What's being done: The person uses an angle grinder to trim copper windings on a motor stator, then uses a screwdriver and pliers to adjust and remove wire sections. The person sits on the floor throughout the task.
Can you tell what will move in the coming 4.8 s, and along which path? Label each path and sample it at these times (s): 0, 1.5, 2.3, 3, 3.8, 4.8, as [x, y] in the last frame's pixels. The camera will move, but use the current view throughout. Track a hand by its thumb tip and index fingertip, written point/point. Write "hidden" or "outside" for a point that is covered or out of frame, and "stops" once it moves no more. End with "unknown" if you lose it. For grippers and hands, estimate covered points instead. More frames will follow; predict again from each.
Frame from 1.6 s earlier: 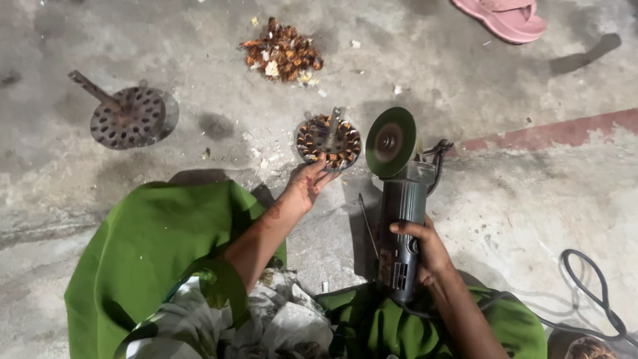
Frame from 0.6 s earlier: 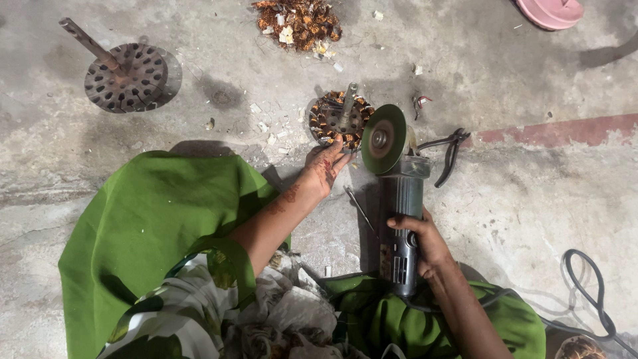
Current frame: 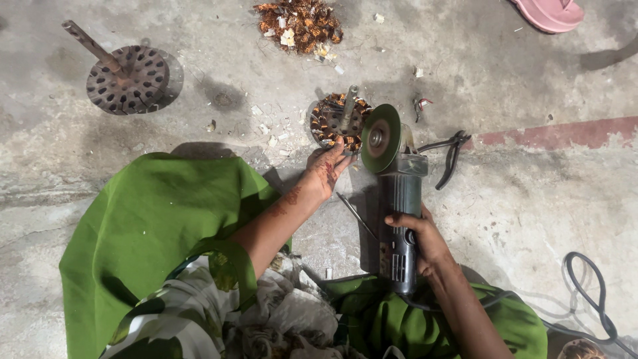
angle grinder with green disc: [400, 196] [528, 221] [508, 210] [514, 212] stops
green-handled screwdriver: [360, 219] [360, 219] [360, 219] [353, 221] [397, 171] [397, 180]
left hand: [341, 140]/[344, 144] [452, 215]/[490, 216] [422, 212]/[438, 198] [307, 127]/[301, 116] [311, 137]/[307, 134] [326, 140]/[330, 142]
right hand: [389, 221]/[395, 203] [512, 207]/[486, 184] [461, 204]/[476, 195] [366, 223]/[365, 210] [403, 179]/[401, 167] [398, 201]/[402, 186]

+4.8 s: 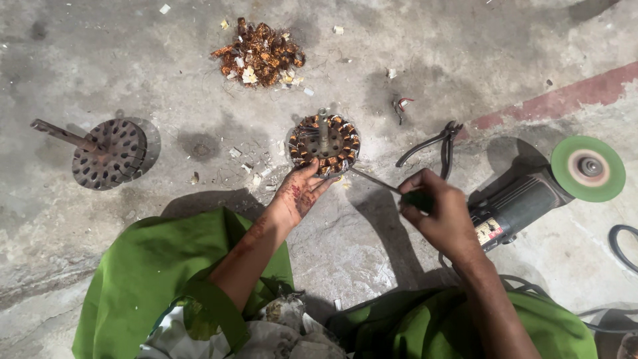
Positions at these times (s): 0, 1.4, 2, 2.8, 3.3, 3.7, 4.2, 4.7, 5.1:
copper-wound stator with shaft: [324, 145] [330, 149] [339, 151] [328, 161] [331, 157] [331, 154] [332, 155] [335, 161] [330, 156]
green-handled screwdriver: [393, 188] [352, 178] [389, 181] [394, 205] [384, 200] [383, 200] [379, 201] [376, 211] [369, 213]
left hand: [317, 160]/[325, 160] [328, 168]/[324, 162] [334, 169]/[320, 159] [316, 155]/[322, 158] [319, 145]/[329, 153] [319, 147]/[328, 154] [321, 145]/[329, 153] [330, 159]/[336, 163] [318, 150]/[325, 154]
right hand: [402, 208]/[403, 192] [361, 199]/[360, 186] [396, 199]/[396, 186] [408, 223]/[408, 205] [400, 215]/[402, 200] [402, 218]/[404, 205] [393, 217]/[390, 196] [399, 229]/[392, 210] [379, 229]/[367, 204]

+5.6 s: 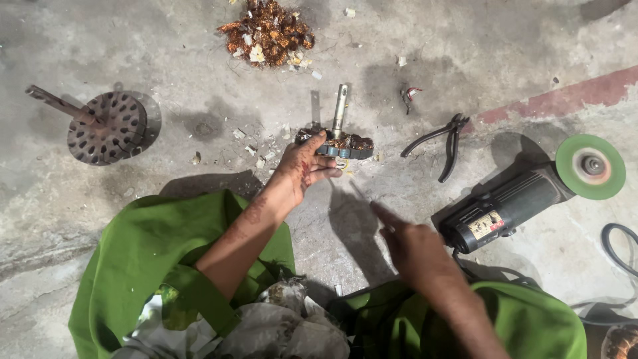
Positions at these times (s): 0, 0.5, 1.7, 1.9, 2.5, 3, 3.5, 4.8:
copper-wound stator with shaft: [336, 144] [336, 137] [333, 149] [333, 151] [344, 148] [338, 142] [338, 146] [362, 145]
green-handled screwdriver: [371, 205] [392, 190] [380, 204] [368, 208] [364, 220] [368, 205] [357, 209] [334, 207]
left hand: [324, 135]/[329, 145] [320, 130]/[326, 134] [322, 138]/[330, 152] [324, 143]/[330, 156] [338, 157]/[321, 158] [325, 143]/[332, 152] [332, 152]/[318, 153] [351, 164]/[332, 133]
right hand: [382, 233]/[371, 196] [397, 221]/[395, 188] [392, 228]/[381, 206] [381, 235]/[377, 219] [375, 230]/[366, 215] [380, 221]/[375, 202] [372, 224]/[359, 203] [350, 215]/[345, 195]

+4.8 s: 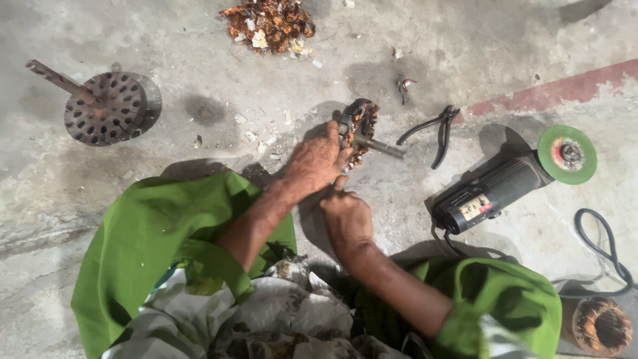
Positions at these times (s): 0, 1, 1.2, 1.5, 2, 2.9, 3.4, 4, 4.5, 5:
copper-wound stator with shaft: [357, 135] [338, 137] [338, 135] [332, 139] [338, 140] [325, 161] [329, 143] [330, 138] [323, 141] [317, 140]
green-handled screwdriver: [337, 189] [340, 182] [342, 180] [385, 209] [393, 218] stops
black pliers: [437, 129] [437, 129] [437, 129] [437, 129] [432, 127] [395, 194] [349, 205] [353, 205] [351, 208] [352, 197]
left hand: [346, 153]/[328, 123] [335, 147]/[325, 148] [331, 141]/[323, 141] [325, 141]/[314, 145] [347, 133]/[342, 96] [322, 120]/[317, 129] [325, 105]/[313, 116] [325, 98]/[314, 103] [319, 102]/[307, 111] [313, 103]/[301, 110]
right hand: [345, 202]/[341, 183] [341, 208]/[351, 191] [354, 205]/[351, 185] [393, 223]/[397, 220] [414, 128]/[459, 118] [394, 199]/[381, 183] [355, 228]/[341, 200] [351, 217]/[337, 196] [345, 223]/[333, 202] [348, 204]/[338, 192]

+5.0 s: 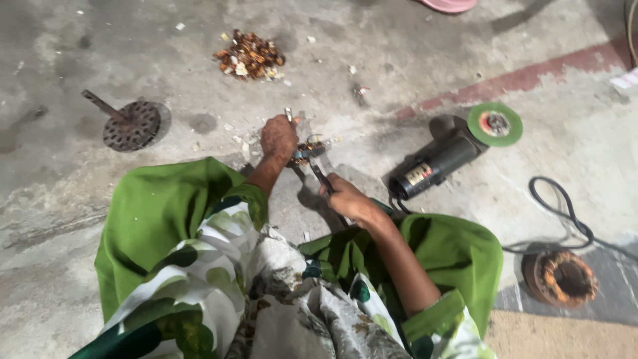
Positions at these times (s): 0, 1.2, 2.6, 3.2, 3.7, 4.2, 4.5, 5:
left hand: [297, 121]/[288, 128] [291, 124]/[284, 133] [287, 126]/[275, 131] stops
right hand: [331, 200]/[323, 192] [334, 195]/[331, 192] [324, 195]/[324, 186] [323, 195]/[324, 193] [320, 200]/[317, 199] [318, 200]/[318, 197] [320, 200]/[320, 197] [312, 197]/[307, 196]

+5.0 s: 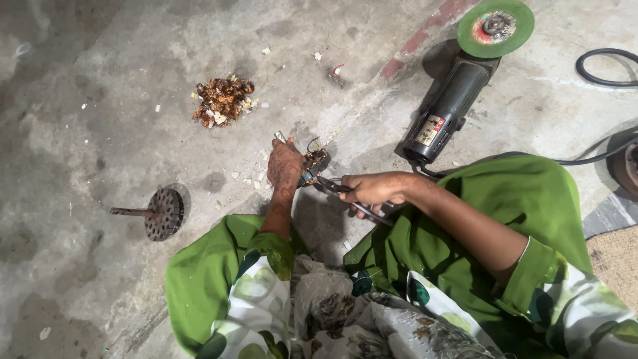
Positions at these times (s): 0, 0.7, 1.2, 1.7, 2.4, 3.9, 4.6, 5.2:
black pliers: [345, 191] [330, 189] [338, 192] [338, 198] [335, 191] [342, 185] [369, 144] [362, 150]
small clump of copper wire: hidden hidden hidden hidden hidden [320, 164] [356, 112] [341, 129]
left hand: [291, 139]/[284, 148] [298, 124]/[292, 128] [297, 130]/[289, 138] [298, 131]/[289, 137] [309, 128]/[304, 132] [304, 118]/[301, 129] [290, 124]/[286, 138] [291, 130]/[289, 142]
right hand: [342, 198]/[339, 198] [343, 196]/[336, 196] [342, 200]/[333, 194] [344, 203]/[331, 207] [340, 202]/[335, 201] [352, 204]/[346, 209] [375, 168]/[372, 160] [363, 161]/[355, 156]

